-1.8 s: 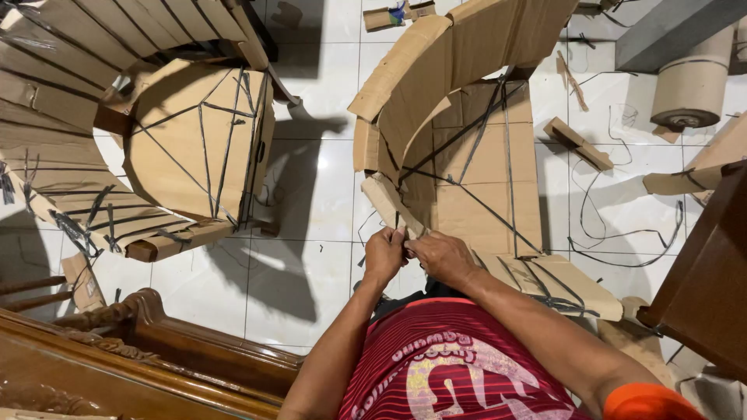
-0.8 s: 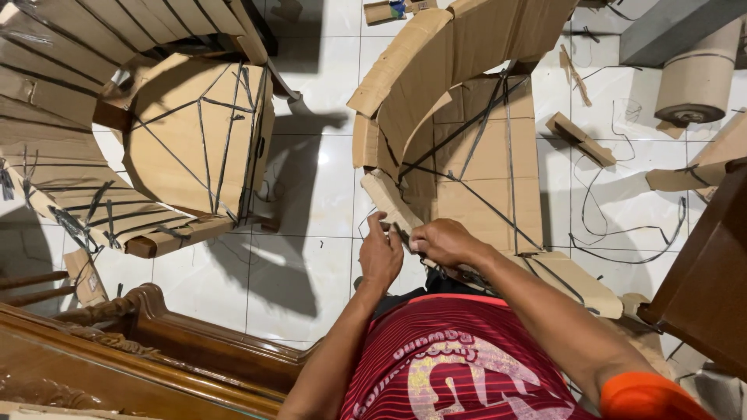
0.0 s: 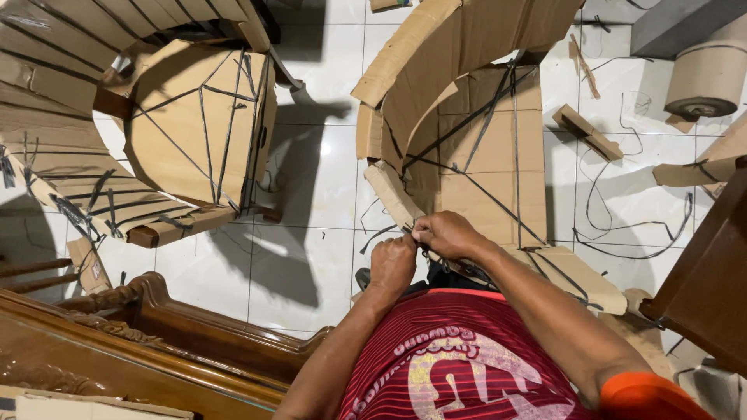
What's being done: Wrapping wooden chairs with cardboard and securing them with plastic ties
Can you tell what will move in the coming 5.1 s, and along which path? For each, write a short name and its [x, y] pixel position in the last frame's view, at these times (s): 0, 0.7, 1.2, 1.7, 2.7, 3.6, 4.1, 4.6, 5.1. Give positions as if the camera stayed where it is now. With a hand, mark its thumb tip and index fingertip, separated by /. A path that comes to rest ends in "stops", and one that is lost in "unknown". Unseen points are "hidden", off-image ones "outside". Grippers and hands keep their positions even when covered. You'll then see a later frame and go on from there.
black plastic tie: [412, 233] [414, 239] [416, 238] [412, 233] [421, 235] [430, 229] [430, 229] [429, 230] [421, 225]
left hand: [410, 247]/[408, 248] [396, 268]/[393, 263] [396, 270]/[390, 278] [403, 232]/[405, 242] [414, 246]/[409, 250] [426, 228]/[430, 222] [430, 233]/[431, 231] [432, 233]/[434, 230] [420, 224]/[424, 229]
right hand: [415, 238]/[417, 240] [432, 217]/[436, 217] [433, 213]/[438, 215] [432, 218]/[436, 221] [447, 221]/[448, 225] [451, 220]/[449, 225] [444, 206]/[433, 210] [433, 227]/[431, 231] [427, 231]/[423, 223]

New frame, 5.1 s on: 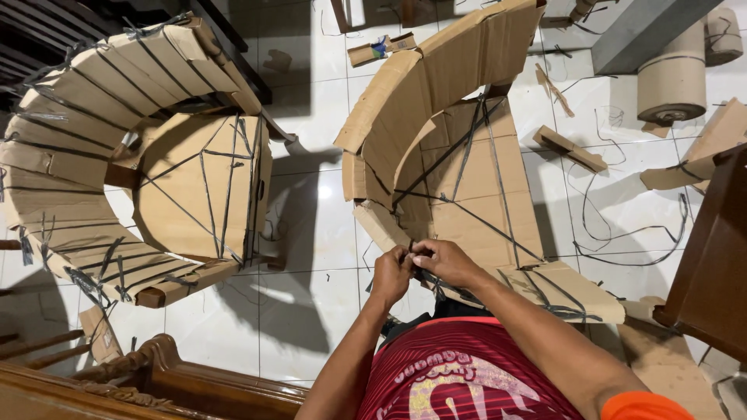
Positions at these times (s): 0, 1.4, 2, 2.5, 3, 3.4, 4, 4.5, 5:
left hand: [410, 255]/[414, 259] [404, 263]/[384, 236] [410, 267]/[396, 236] [403, 264]/[404, 265] [410, 272]/[407, 262] [406, 271]/[407, 269] [400, 280]/[399, 279] [396, 295]/[385, 289] [397, 339]/[395, 334]
right hand: [415, 261]/[412, 254] [412, 262]/[408, 260] [416, 263]/[422, 267] [410, 263]/[412, 267] [411, 262]/[412, 264] [412, 260]/[412, 263] [426, 247]/[432, 248] [450, 238]/[448, 225] [474, 273]/[476, 262]

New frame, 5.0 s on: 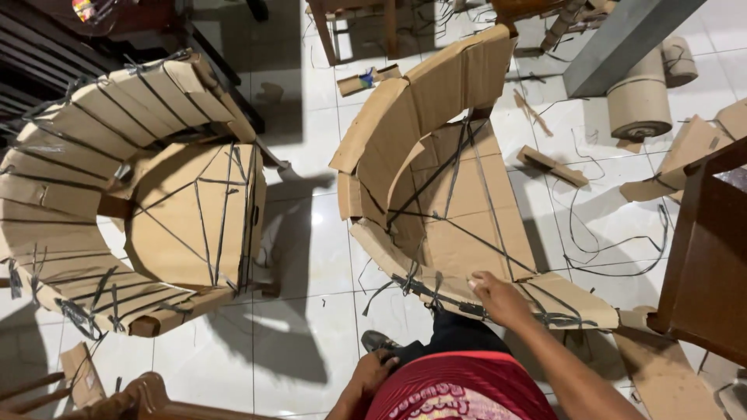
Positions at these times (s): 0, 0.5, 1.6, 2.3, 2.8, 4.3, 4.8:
left hand: [398, 358]/[396, 353] [380, 386]/[379, 390] outside outside outside outside [350, 401]/[367, 407]
right hand: [471, 285]/[472, 274] [476, 280]/[477, 271] [477, 273]/[477, 264] [452, 319]/[441, 309] outside outside outside

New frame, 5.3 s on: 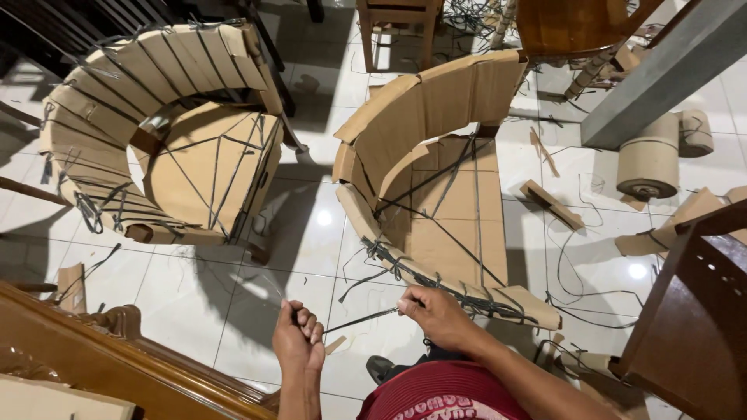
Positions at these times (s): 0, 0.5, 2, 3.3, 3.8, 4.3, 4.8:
black plastic tie: [350, 323] [349, 318] [413, 293] [294, 236] [276, 229] [293, 220] [298, 201]
left hand: [285, 301]/[297, 307] [253, 314]/[262, 315] [389, 253]/[408, 264] [281, 225]/[282, 249] [239, 214]/[242, 230] [259, 211]/[259, 231] [279, 179]/[279, 192]
right hand: [398, 303]/[402, 315] [416, 295]/[419, 306] [426, 292]/[419, 252] [328, 235]/[330, 255] [314, 234]/[318, 243] [337, 208]/[337, 214] [320, 207]/[323, 210]

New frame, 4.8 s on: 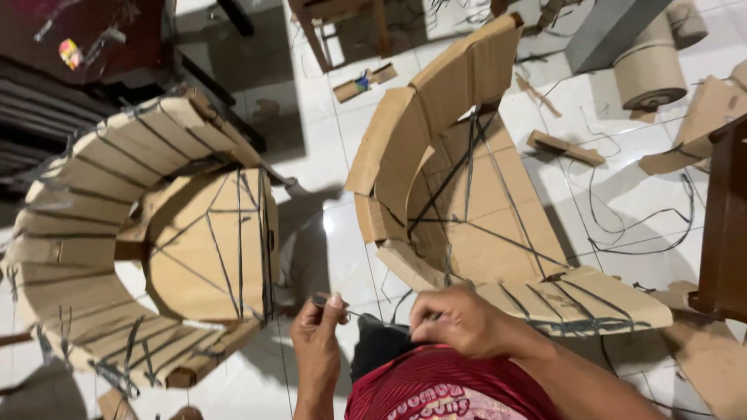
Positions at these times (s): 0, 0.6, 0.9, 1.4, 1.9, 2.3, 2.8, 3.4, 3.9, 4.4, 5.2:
black plastic tie: [376, 323] [288, 298] [315, 291] [348, 234] [379, 222] [389, 214] [437, 232] [430, 254] [419, 273] [387, 279] [388, 273]
left hand: [336, 297]/[341, 311] [271, 277]/[271, 290] [276, 294]/[272, 305] [328, 219]/[321, 236] [356, 192]/[355, 208] [365, 193]/[362, 205] [320, 197]/[320, 206] [348, 259]/[347, 267] [363, 285]/[363, 294] [372, 299]/[375, 304] [360, 281]/[369, 285]
right hand: [412, 332]/[415, 333] [317, 321]/[323, 333] [373, 261]/[377, 263] [378, 245]/[374, 250] [405, 243]/[407, 256] [416, 230]/[417, 231] [493, 232]/[495, 231] [449, 250]/[451, 255] [431, 252]/[430, 259] [414, 260]/[420, 263] [433, 245]/[449, 258]

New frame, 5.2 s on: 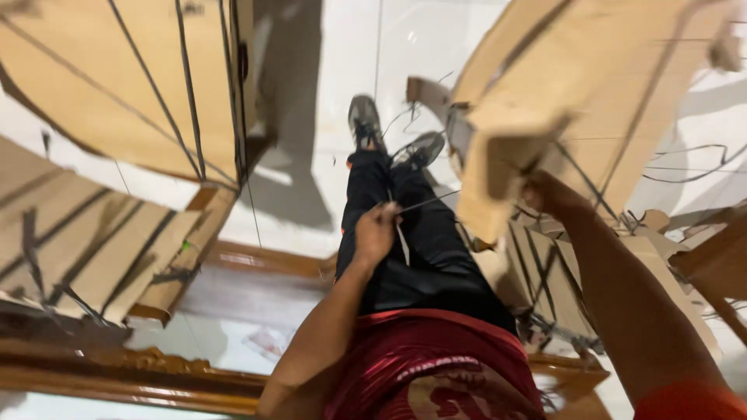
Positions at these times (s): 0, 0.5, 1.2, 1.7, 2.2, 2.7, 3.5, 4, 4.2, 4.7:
black plastic tie: [432, 201] [514, 198] [511, 272] [500, 288] [510, 279] [498, 256] [488, 252] [493, 278] [492, 271] [481, 243]
left hand: [393, 204]/[401, 209] [406, 249]/[402, 242] [510, 289]/[508, 289] [497, 289]/[514, 279] [506, 283]/[506, 280] [489, 248]/[483, 246] [489, 248]/[479, 237] [478, 287]/[482, 277] [471, 274]/[475, 275] [451, 258]/[449, 260]
right hand: [513, 193]/[517, 203] [568, 211]/[558, 214] [504, 287]/[502, 282] [514, 307]/[513, 305] [521, 282]/[513, 276] [507, 278]/[513, 272] [501, 280]/[499, 277] [505, 288]/[503, 290] [503, 287]/[503, 285] [506, 236]/[515, 233]

